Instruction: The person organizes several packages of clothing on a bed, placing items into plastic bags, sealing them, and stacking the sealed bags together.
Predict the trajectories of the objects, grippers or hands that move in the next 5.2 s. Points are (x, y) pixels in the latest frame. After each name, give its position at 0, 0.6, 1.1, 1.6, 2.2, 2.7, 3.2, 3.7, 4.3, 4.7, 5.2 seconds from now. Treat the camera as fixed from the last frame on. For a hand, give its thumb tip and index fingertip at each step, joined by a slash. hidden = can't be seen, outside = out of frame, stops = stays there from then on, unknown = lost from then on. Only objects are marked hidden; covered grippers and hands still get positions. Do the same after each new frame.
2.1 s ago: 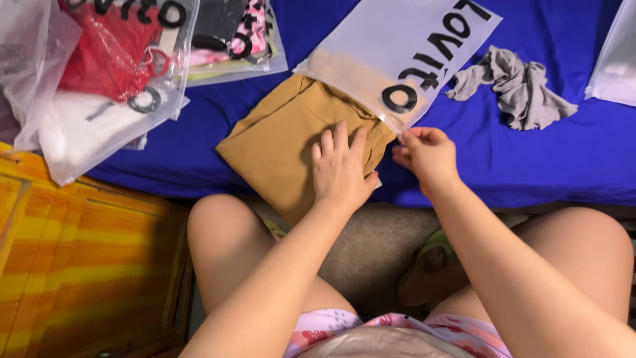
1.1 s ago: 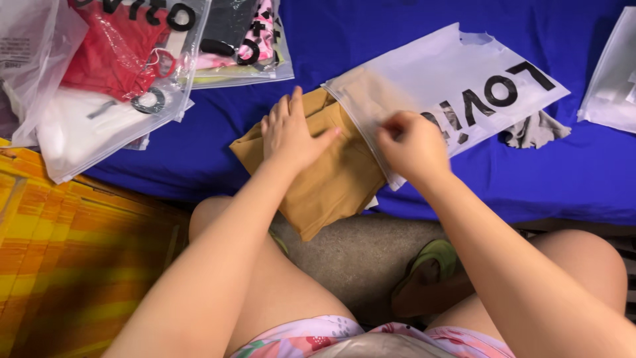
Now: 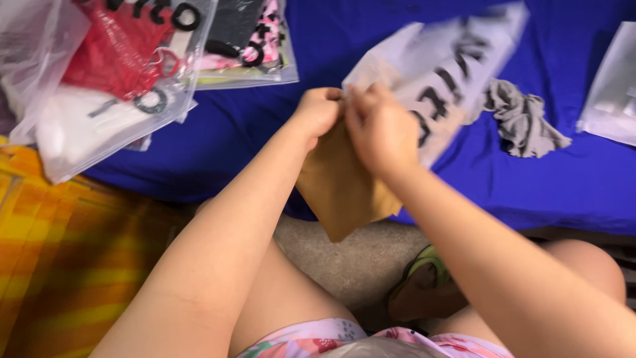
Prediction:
mustard folded garment: (350, 174) (315, 133) (353, 123) (354, 128) (356, 155) (369, 136) (376, 131) (375, 112) (369, 107) (417, 92) (384, 87)
frosted Lovito zip bag: (432, 80) (395, 71) (412, 64) (446, 107) (446, 112) (414, 74) (405, 86) (405, 73) (401, 94) (420, 92) (387, 90)
white Lovito tag: (376, 205) (376, 199) (370, 187) hidden hidden (360, 185) (367, 180) (375, 174) (356, 189) (372, 183) (357, 169)
left hand: (353, 106)/(357, 101) (376, 167)/(359, 134) (354, 148)/(353, 139) (389, 190)/(392, 160) (340, 139)/(322, 119) (348, 104)/(343, 104) (332, 130)/(317, 124) (368, 131)/(360, 118) (323, 145)/(284, 130) (355, 148)/(361, 125) (314, 142)/(314, 137)
right hand: (358, 104)/(358, 95) (404, 153)/(409, 135) (420, 128)/(419, 110) (399, 195)/(405, 172) (363, 142)/(361, 116) (377, 124)/(369, 111) (415, 164)/(419, 147) (418, 123)/(413, 106) (374, 158)/(368, 122) (348, 107)/(345, 94) (412, 184)/(401, 159)

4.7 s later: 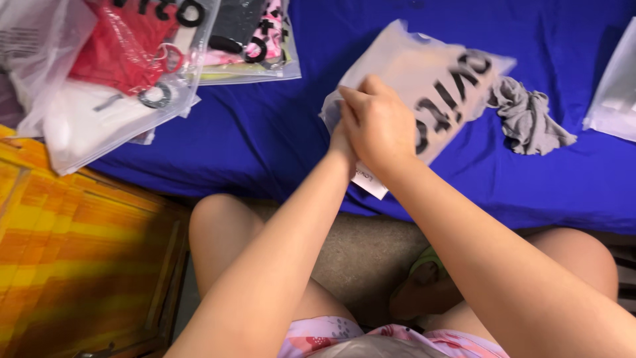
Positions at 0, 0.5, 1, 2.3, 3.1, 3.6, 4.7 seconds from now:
mustard folded garment: (412, 89) (379, 85) (388, 88) (387, 87) (369, 91) (376, 77) (399, 84)
frosted Lovito zip bag: (415, 89) (382, 88) (389, 92) (388, 90) (376, 99) (381, 80) (405, 93)
white Lovito tag: (369, 182) (353, 168) (353, 168) hidden (289, 121) (296, 115) (334, 157)
left hand: (352, 147)/(358, 124) (310, 141)/(310, 137) (306, 122)/(301, 116) (384, 140)/(388, 150) (330, 141)/(332, 141) (343, 121)/(343, 116) (332, 165)/(331, 156)
right hand: (343, 104)/(340, 92) (408, 181)/(397, 156) (427, 174)/(431, 170) (400, 143)/(406, 134) (416, 166)/(420, 165) (417, 110)/(414, 78) (357, 134)/(360, 133)

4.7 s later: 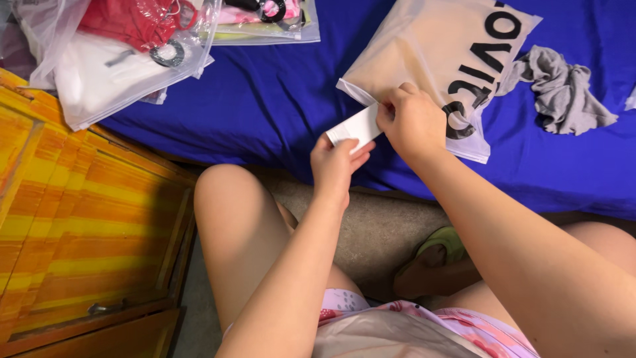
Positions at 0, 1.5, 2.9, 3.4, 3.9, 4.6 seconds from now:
mustard folded garment: (432, 55) (438, 56) (427, 68) (393, 102) (392, 113) (394, 110)
frosted Lovito zip bag: (437, 65) (437, 70) (421, 75) (382, 109) (384, 114) (390, 112)
white Lovito tag: (356, 129) (393, 73) (348, 98) (299, 84) (311, 78) (315, 74)
left hand: (353, 138)/(352, 129) (362, 91)/(361, 95) (330, 101)/(333, 115) (378, 78)/(366, 45) (396, 117)/(386, 85) (387, 110)/(373, 71)
right hand: (381, 107)/(384, 107) (376, 106)/(382, 104) (374, 139)/(374, 136) (474, 90)/(504, 84) (469, 114)/(472, 127) (404, 112)/(417, 79)

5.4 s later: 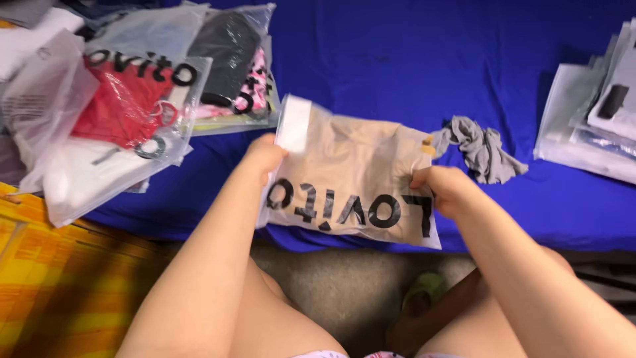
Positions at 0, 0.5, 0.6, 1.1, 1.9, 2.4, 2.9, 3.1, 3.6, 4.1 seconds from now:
mustard folded garment: (358, 177) (352, 148) (348, 149) (348, 149) (348, 149) (379, 142) (486, 102) (514, 98) (593, 95) outside
frosted Lovito zip bag: (350, 175) (344, 148) (343, 148) (343, 148) (343, 148) (373, 142) (482, 105) (514, 101) (594, 95) outside
white Lovito tag: (293, 124) (266, 180) (268, 177) (277, 165) (277, 165) (329, 151) (426, 125) (467, 72) (522, 46) outside
left hand: (289, 147)/(290, 140) (270, 145)/(279, 127) (307, 138)/(302, 113) (341, 142)/(326, 111) (352, 191)/(352, 147) (366, 136)/(361, 136) (487, 6)/(487, 56) outside/(513, 30) (507, 47)/(505, 54) outside
right hand: (412, 176)/(409, 175) (446, 135)/(426, 122) (390, 140)/(390, 118) (354, 146)/(367, 114) (356, 147)/(366, 117) (476, 141)/(473, 136) (553, 100)/(515, 118) (602, 80)/(574, 96) outside outside

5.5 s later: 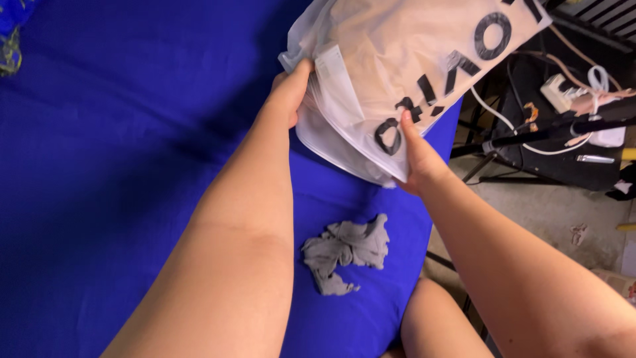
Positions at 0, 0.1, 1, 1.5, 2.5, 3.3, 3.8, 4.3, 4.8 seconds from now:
mustard folded garment: (407, 55) (380, 54) (199, 189) (175, 227) (163, 230) stops
frosted Lovito zip bag: (407, 65) (381, 64) (207, 192) (183, 230) (170, 231) stops
white Lovito tag: (338, 85) (320, 104) (245, 269) (227, 301) (242, 291) stops
crumpled gray cloth: (345, 252) (345, 252) (345, 252) (345, 252) (345, 252) (322, 246) (363, 275) (478, 299) (414, 314)
stack of bagged clothes: (353, 134) (336, 148) (215, 208) (183, 247) (189, 231) stops
left hand: (315, 62)/(305, 70) (283, 87)/(289, 91) (192, 288)/(206, 276) (62, 257)/(120, 233) (21, 313)/outside (181, 309)/(133, 279) (327, 273)/(334, 261) (485, 327)/(500, 309) (323, 310)/(342, 266)
right hand: (405, 112)/(381, 121) (386, 119)/(369, 126) (263, 243)/(294, 221) (247, 234)/(272, 202) (257, 187)/(273, 168) (318, 268)/(335, 249) (383, 334)/(396, 305) (493, 332)/(515, 329) (384, 332)/(436, 322)

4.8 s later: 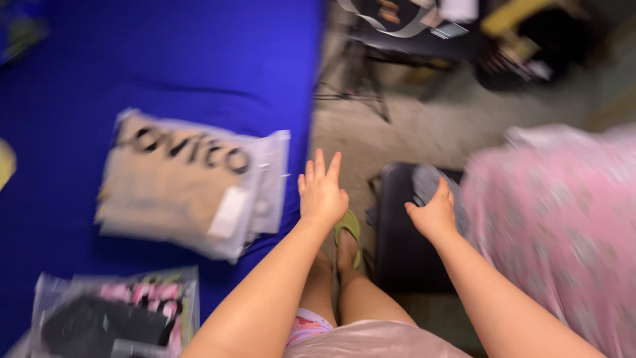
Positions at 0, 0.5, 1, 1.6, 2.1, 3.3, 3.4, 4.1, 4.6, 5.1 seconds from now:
mustard folded garment: (174, 189) (174, 189) (222, 189) (235, 183) (298, 159) (285, 95) stops
frosted Lovito zip bag: (179, 187) (179, 187) (229, 191) (241, 185) (305, 164) (291, 95) stops
white Lovito tag: (228, 212) (228, 212) (305, 213) (305, 221) (327, 199) (335, 131) stops
crumpled gray cloth: (435, 191) (472, 248) stops
stack of bagged clothes: (199, 189) (199, 189) (243, 192) (214, 198) (218, 202) stops
black light stand: (363, 60) (363, 60) (363, 60) (363, 60) (363, 60) outside outside outside outside (477, 84)
left hand: (341, 193)/(338, 153) (233, 235)/(200, 217) (223, 223)/(215, 231) (225, 211)/(233, 201) (253, 157)/(267, 146) (422, 43)/outside (483, 1)/outside (518, 1)/outside (464, 57)/outside (297, 163)/(260, 137)
right hand: (408, 204)/(447, 177) (295, 176)/(300, 143) (259, 187)/(283, 162) (269, 179)/(270, 158) (346, 134)/(353, 132) outside outside outside outside (369, 139)/(388, 103)

